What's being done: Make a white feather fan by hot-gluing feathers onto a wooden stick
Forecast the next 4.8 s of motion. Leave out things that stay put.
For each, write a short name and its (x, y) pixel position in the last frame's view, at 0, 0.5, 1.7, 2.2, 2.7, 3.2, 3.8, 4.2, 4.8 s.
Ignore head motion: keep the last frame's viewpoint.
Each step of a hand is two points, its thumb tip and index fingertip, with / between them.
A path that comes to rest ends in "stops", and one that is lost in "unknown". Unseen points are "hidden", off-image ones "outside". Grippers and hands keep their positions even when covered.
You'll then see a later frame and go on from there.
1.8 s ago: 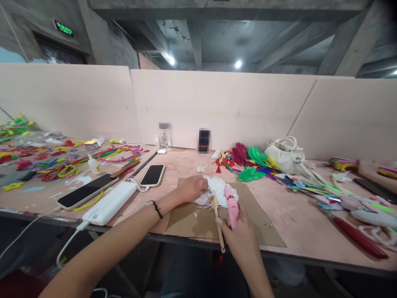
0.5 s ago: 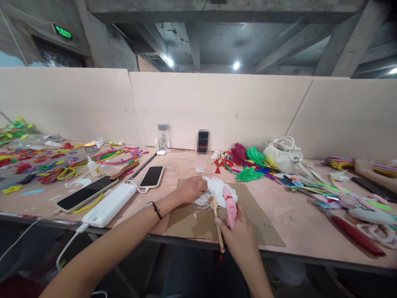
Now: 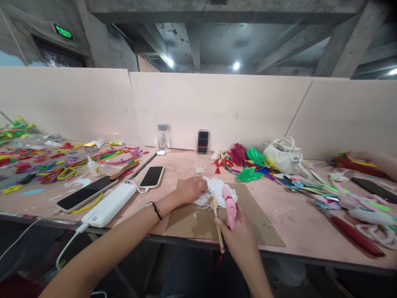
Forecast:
pink hot glue gun: (230, 207) (230, 207) (231, 207) (230, 207) (230, 207) (237, 207) stops
teal metal tweezers: hidden hidden (204, 193) (195, 191) (194, 202) (206, 198) (211, 203) (210, 202) (204, 202)
small white feather: (195, 216) (195, 216) (195, 216) (195, 216) (196, 217) (213, 200) hidden hidden hidden
left hand: (205, 190)/(202, 196) (206, 190)/(205, 192) (202, 193)/(207, 196) (200, 199)/(199, 200) (194, 218)/(196, 218) (213, 208)/(214, 211) (216, 212)/(218, 215) (214, 212)/(215, 215) (208, 215)/(209, 216)
right hand: (221, 217)/(228, 208) (222, 216)/(228, 207) (222, 216)/(228, 207) (221, 216)/(227, 208) (221, 217)/(227, 208) (222, 215)/(229, 217) stops

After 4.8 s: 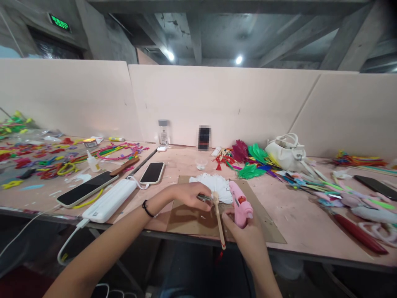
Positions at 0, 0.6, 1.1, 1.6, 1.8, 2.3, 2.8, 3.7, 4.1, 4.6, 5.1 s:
pink hot glue gun: (241, 204) (243, 205) (243, 205) (249, 208) (252, 214) (250, 217) (251, 218) (251, 218) (250, 216) (247, 210) (225, 206)
teal metal tweezers: (205, 199) (210, 200) (209, 201) (207, 184) hidden hidden hidden hidden hidden hidden hidden
left hand: (209, 211)/(210, 212) (221, 211)/(222, 213) (223, 215)/(225, 216) (222, 193)/(221, 192) (218, 183)/(217, 182) (220, 189)/(218, 187) (219, 190)/(218, 188) (219, 190)/(218, 188) (218, 190)/(216, 189) (203, 166)/(201, 169) (201, 173)/(202, 173)
right hand: (226, 213)/(230, 212) (226, 211)/(229, 210) (225, 212)/(230, 204) (237, 208)/(229, 214) (240, 215)/(231, 217) (242, 222)/(232, 226) (241, 223)/(232, 230) (240, 222)/(235, 234) (240, 221)/(232, 223) (230, 212)/(232, 213) (221, 214)/(220, 206)

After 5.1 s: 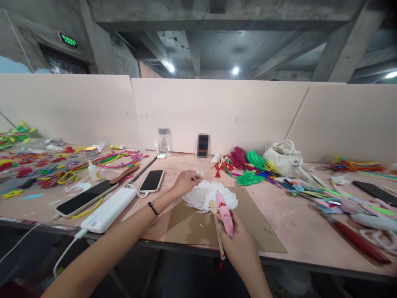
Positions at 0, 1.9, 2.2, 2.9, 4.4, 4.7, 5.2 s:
pink hot glue gun: (225, 214) (220, 215) (219, 215) (219, 215) (220, 216) (220, 215) (234, 212)
teal metal tweezers: hidden hidden hidden hidden (197, 170) (197, 216) (201, 222)
left hand: (200, 180)/(202, 181) (202, 183)/(201, 178) (202, 183)/(202, 177) (203, 182)/(203, 177) (199, 176)/(200, 174) (198, 225)/(202, 225) (200, 222)/(206, 226)

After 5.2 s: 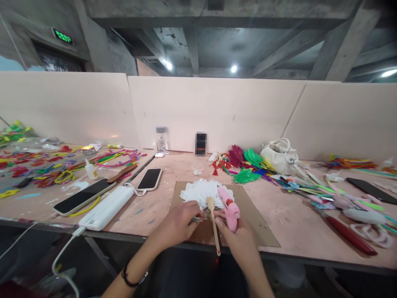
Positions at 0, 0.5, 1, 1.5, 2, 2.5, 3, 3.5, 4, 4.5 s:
pink hot glue gun: (230, 209) (236, 209) (236, 210) (234, 211) (245, 212) (278, 227) (317, 245) (243, 213) (251, 209) (248, 210)
teal metal tweezers: (198, 219) (205, 225) (204, 228) (207, 232) (208, 236) (191, 221) (192, 224) (202, 232) (210, 226) (217, 220)
left hand: (197, 219)/(202, 222) (205, 221)/(213, 225) (204, 221)/(209, 229) (207, 226)/(211, 230) (216, 224)/(218, 229) (201, 212)/(202, 220) (207, 213)/(208, 217) (217, 224)/(222, 228) (212, 225)/(219, 209) (216, 225)/(224, 214)
right hand: (217, 216)/(218, 212) (217, 218)/(223, 213) (218, 220)/(223, 216) (218, 223)/(218, 217) (223, 220)/(227, 215) unknown

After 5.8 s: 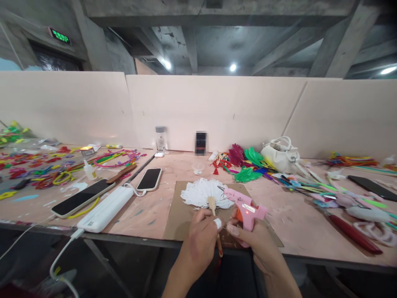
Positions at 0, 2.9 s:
left hand: (219, 227)/(228, 234) (200, 142)/(202, 143)

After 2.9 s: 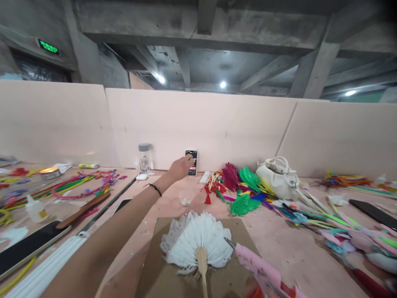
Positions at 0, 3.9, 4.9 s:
left hand: (191, 166)/(193, 166) (193, 297)/(194, 287) (155, 277)/(154, 269)

